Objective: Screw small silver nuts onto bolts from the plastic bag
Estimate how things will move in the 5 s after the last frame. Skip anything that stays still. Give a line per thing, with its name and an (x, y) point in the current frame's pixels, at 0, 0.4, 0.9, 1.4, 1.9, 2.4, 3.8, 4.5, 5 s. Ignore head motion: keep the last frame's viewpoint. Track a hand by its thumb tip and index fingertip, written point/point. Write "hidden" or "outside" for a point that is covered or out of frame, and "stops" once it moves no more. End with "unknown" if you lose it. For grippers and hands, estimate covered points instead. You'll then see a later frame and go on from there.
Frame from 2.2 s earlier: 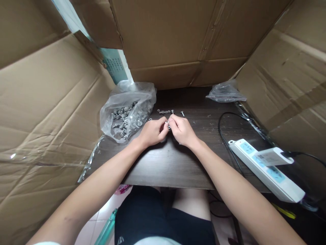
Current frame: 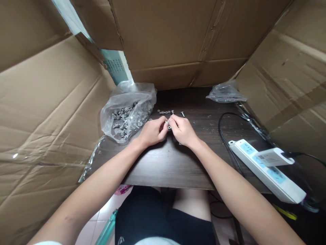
left hand: (167, 125)/(166, 127) (168, 125)/(165, 129) (168, 125)/(166, 128) (167, 125)/(165, 128) (166, 124)/(164, 128) (167, 124)/(165, 128) (169, 121)/(171, 115) (171, 118)/(167, 117) (172, 119)/(168, 118)

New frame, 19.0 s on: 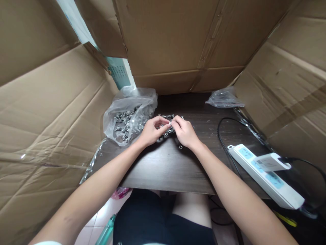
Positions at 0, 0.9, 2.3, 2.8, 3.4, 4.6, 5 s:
left hand: (173, 125)/(169, 124) (173, 126)/(170, 125) (171, 130)/(171, 122) (133, 111)/(130, 114) (137, 109)/(134, 111) (161, 120)/(163, 119) (168, 122)/(168, 120)
right hand: (172, 121)/(173, 127) (172, 122)/(173, 127) (171, 122)/(173, 128) (173, 117)/(172, 126) (168, 128)/(168, 129) (168, 123)/(168, 121) (164, 126)/(167, 123)

